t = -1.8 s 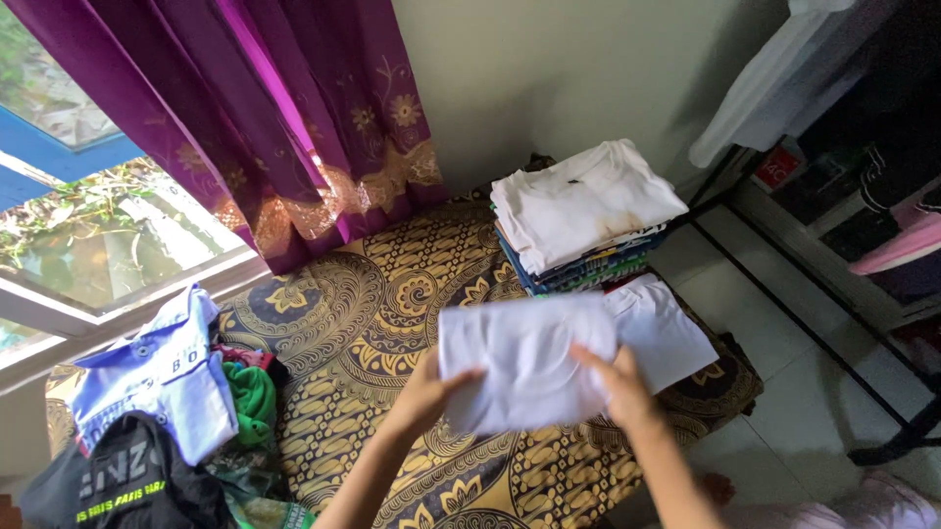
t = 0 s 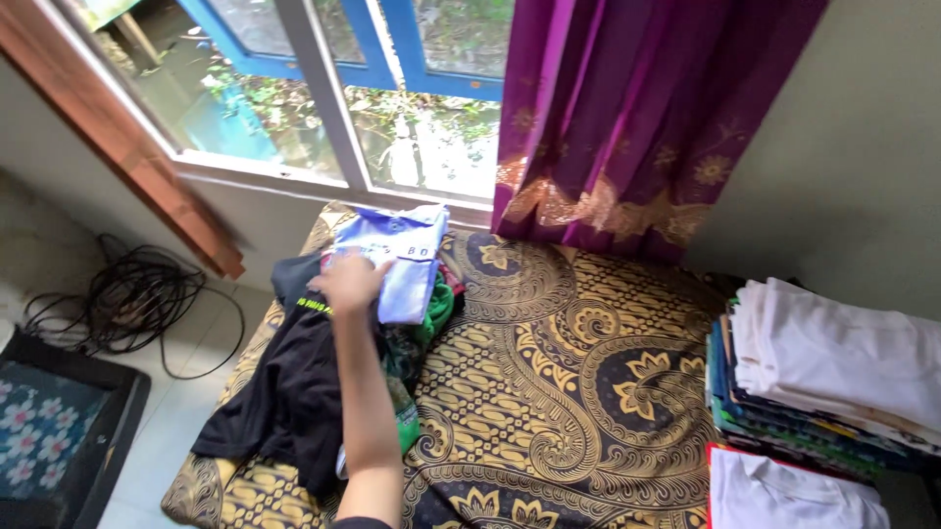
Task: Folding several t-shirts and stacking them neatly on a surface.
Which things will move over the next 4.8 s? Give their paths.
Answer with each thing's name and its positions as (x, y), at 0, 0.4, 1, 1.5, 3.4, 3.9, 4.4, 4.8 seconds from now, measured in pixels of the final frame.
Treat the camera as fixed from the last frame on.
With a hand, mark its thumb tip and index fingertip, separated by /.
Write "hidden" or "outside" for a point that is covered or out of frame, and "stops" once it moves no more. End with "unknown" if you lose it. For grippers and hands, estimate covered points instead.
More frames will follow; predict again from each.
black printed t-shirt: (291, 379) (291, 390) (411, 366) (516, 335) (558, 508) (543, 409) stops
left hand: (396, 264)/(357, 260) (349, 292)/(340, 295) (442, 345)/(392, 279) (441, 297)/(474, 244) (326, 422)/(321, 359) (477, 251)/(482, 239) (609, 308)/(613, 294) (630, 295)/(634, 294)

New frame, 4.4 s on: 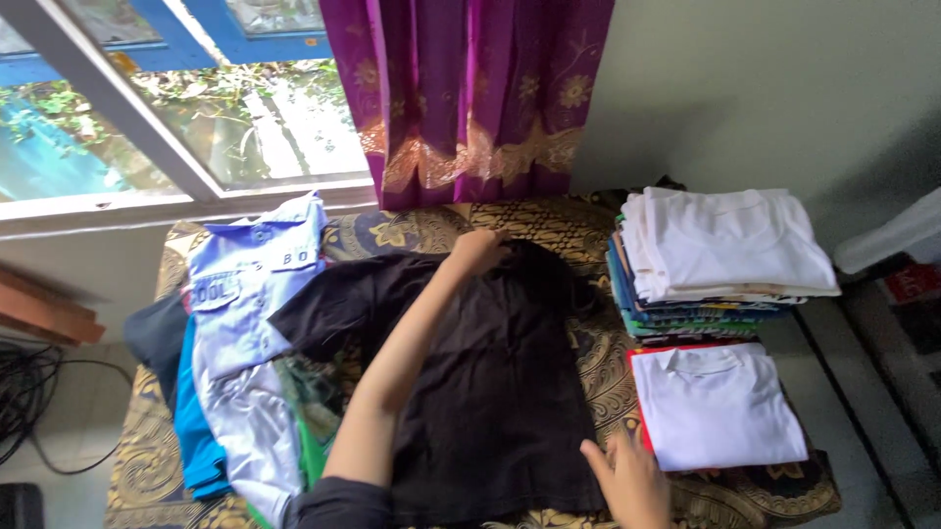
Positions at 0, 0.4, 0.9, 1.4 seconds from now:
black printed t-shirt: (478, 382) (476, 375) (424, 381) (425, 383)
left hand: (506, 251)/(505, 236) (521, 232)/(525, 229) (434, 266)/(419, 243) (435, 286)/(445, 247)
right hand: (583, 445)/(610, 453) (582, 464)/(591, 459) (482, 508)/(487, 480) (488, 501)/(483, 472)

